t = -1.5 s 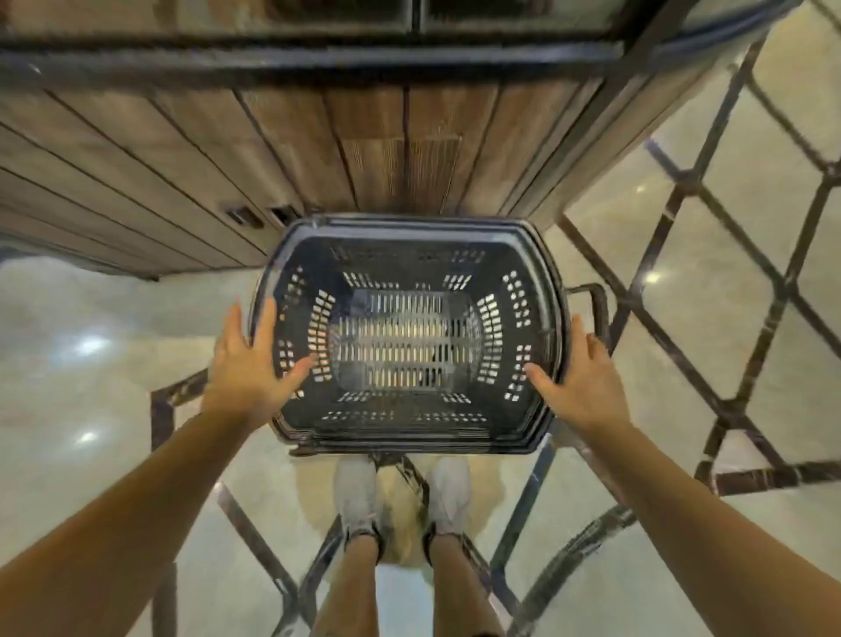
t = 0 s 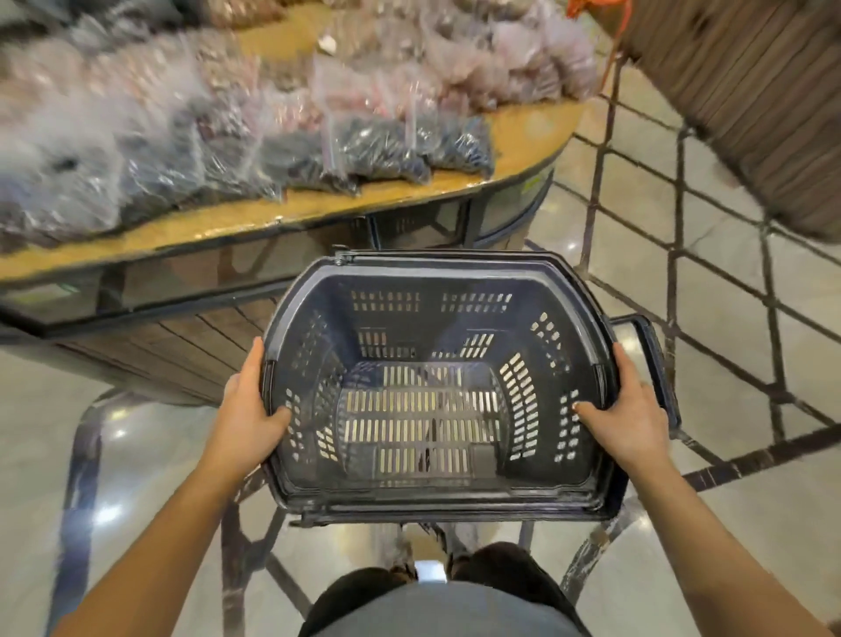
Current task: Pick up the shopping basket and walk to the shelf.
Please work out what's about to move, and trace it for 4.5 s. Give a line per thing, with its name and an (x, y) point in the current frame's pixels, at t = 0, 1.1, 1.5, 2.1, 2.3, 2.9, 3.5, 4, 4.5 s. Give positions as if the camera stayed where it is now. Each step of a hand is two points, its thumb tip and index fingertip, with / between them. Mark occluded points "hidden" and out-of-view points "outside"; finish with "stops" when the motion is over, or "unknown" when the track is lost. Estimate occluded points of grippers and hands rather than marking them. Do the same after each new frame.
black plastic shopping basket: (436, 394) (731, 308) (772, 192) (775, 70) (771, 39) (719, 0) (713, 24) (690, 80) (682, 95)
left hand: (287, 406)/(257, 334) (658, 225)/(666, 167) (724, 102)/(742, 55) outside outside outside outside (674, 20)/(695, 7) (662, 41)/(675, 30)
right hand: (580, 404)/(624, 346) outside outside outside outside outside (783, 3)/outside (737, 71)/(768, 70) (726, 84)/(756, 85)

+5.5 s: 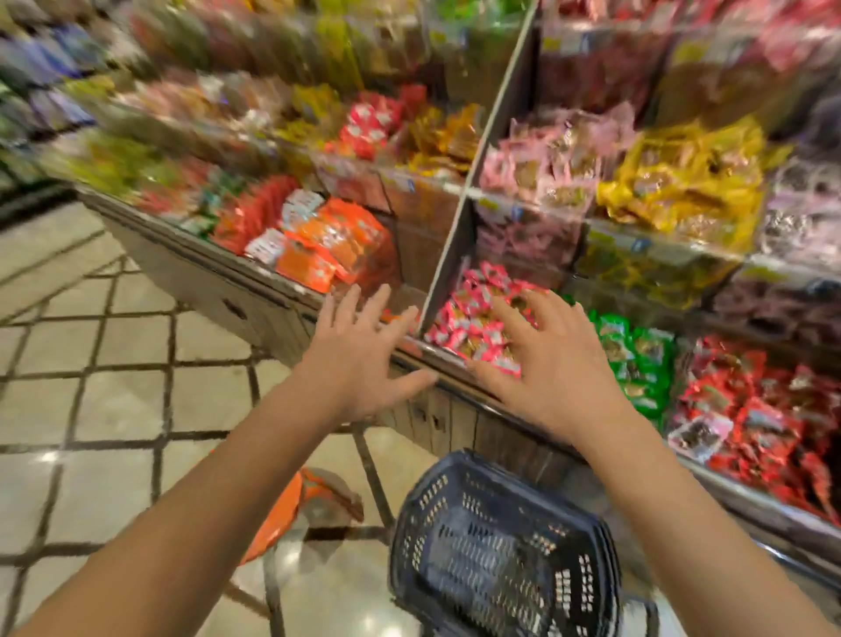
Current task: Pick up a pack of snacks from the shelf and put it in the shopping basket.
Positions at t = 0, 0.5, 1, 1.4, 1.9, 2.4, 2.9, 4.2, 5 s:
orange snack packet: (404, 321) (404, 321) (404, 321) (404, 321) (404, 321) (404, 321) (404, 321) (419, 325) (376, 275)
left hand: (437, 368)/(415, 299) (242, 366)/(236, 297) (167, 330)/(181, 276) (245, 264)/(253, 228) (319, 242)/(326, 217) (344, 262)/(367, 242) (345, 302)/(367, 281) (392, 323)/(401, 321) (367, 273)/(375, 263)
right hand: (472, 357)/(496, 304) (281, 355)/(338, 297) (212, 319)/(265, 275) (270, 250)/(311, 218) (348, 244)/(380, 222) (369, 270)/(399, 253) (372, 308)/(394, 302) (418, 307)/(434, 277) (377, 280)/(380, 273)

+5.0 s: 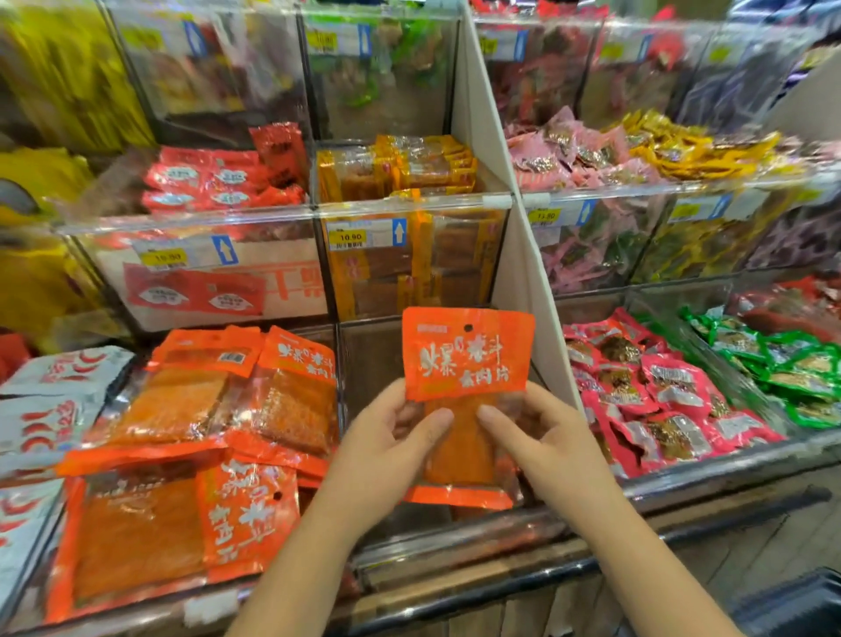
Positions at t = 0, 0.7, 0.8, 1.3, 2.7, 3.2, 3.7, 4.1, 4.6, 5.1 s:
orange snack packet: (465, 407) (480, 386) (477, 387) (453, 382) (466, 398) outside outside outside outside outside
left hand: (449, 413)/(450, 382) (432, 410)/(420, 370) (458, 418)/(451, 378) (434, 402)/(442, 378) (448, 418)/(436, 373) (771, 599)/(791, 547) outside/(720, 619) outside/(707, 629) outside/(701, 632) outside/(732, 608)
right hand: (484, 412)/(477, 395) (491, 398)/(484, 391) (488, 399)/(478, 386) (481, 416)/(481, 388) (489, 418)/(513, 348) outside outside outside outside outside

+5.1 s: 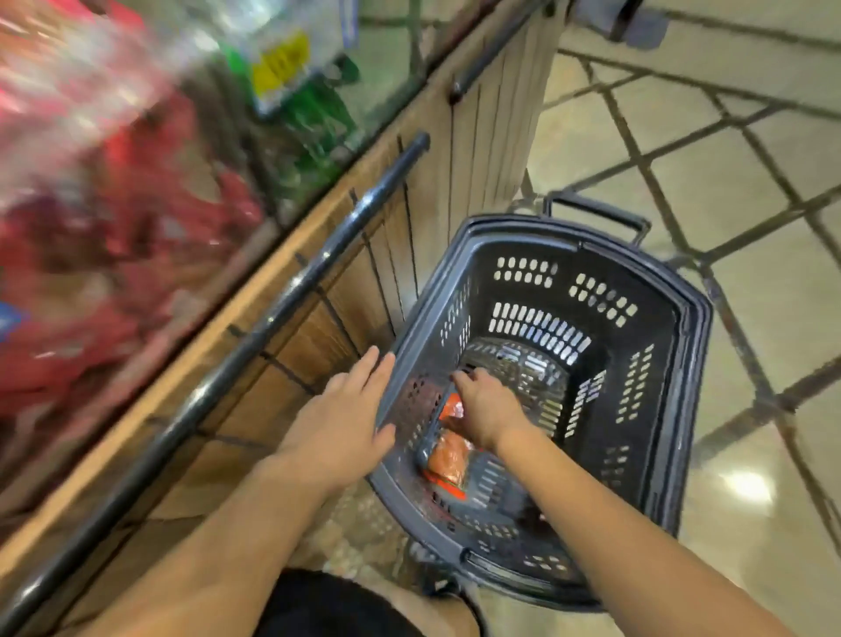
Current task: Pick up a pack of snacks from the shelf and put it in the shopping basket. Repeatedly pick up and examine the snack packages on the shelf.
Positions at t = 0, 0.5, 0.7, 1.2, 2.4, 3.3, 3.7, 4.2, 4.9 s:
right hand: (445, 418)/(454, 376) outside unknown

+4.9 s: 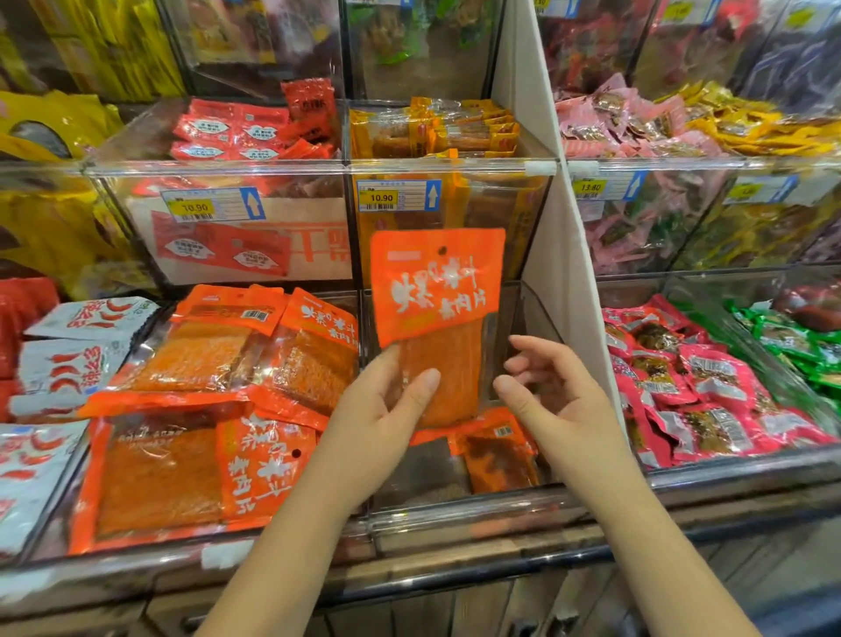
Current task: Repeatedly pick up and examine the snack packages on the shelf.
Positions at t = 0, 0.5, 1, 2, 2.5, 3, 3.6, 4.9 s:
orange snack packet: (438, 331) (472, 343) (466, 356) (470, 367) (406, 423) (402, 441) (416, 474) (416, 474)
orange snack packet: (497, 453) (497, 453) (497, 453) (497, 453) (497, 453) (497, 453) (484, 458) (463, 371)
left hand: (439, 373)/(444, 341) (433, 379)/(440, 363) (425, 373)/(435, 358) (434, 388)/(424, 338) (437, 444)/(369, 368) (423, 458)/(366, 397) (426, 404)/(372, 341) (440, 377)/(432, 357)
right hand: (505, 385)/(505, 347) (505, 390)/(489, 371) (507, 387)/(488, 367) (495, 385)/(525, 312) (428, 447)/(421, 388) (449, 477)/(441, 469) (476, 463)/(498, 447) (479, 369)/(478, 350)

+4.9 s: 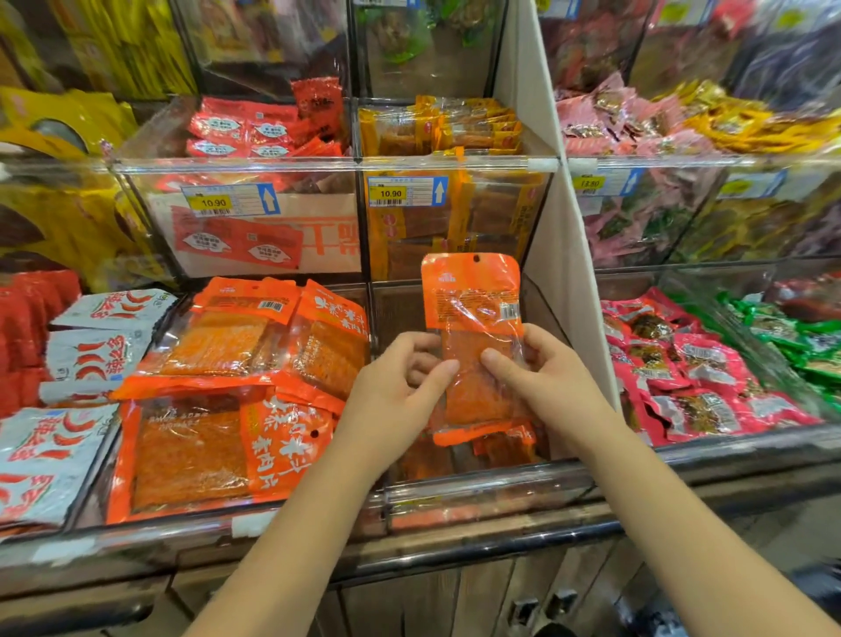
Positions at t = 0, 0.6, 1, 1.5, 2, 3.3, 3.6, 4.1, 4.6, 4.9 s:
orange snack packet: (474, 349) (467, 327) (471, 319) (475, 325) (457, 318) (469, 341) (470, 373) (416, 418) stops
left hand: (449, 361)/(441, 342) (426, 343)/(431, 329) (427, 346)/(435, 330) (436, 357)/(425, 322) (440, 353)/(448, 329) (438, 359)/(427, 314) (448, 410)/(400, 342) (444, 441)/(385, 371) (435, 436)/(383, 365) (449, 407)/(390, 338)
right hand: (485, 353)/(484, 336) (498, 356)/(480, 355) (496, 364)/(480, 350) (499, 354)/(489, 339) (505, 355)/(495, 326) (489, 369)/(522, 289) (472, 397)/(465, 338) (444, 471)/(419, 421) (444, 450)/(445, 424) (492, 454)/(505, 442)

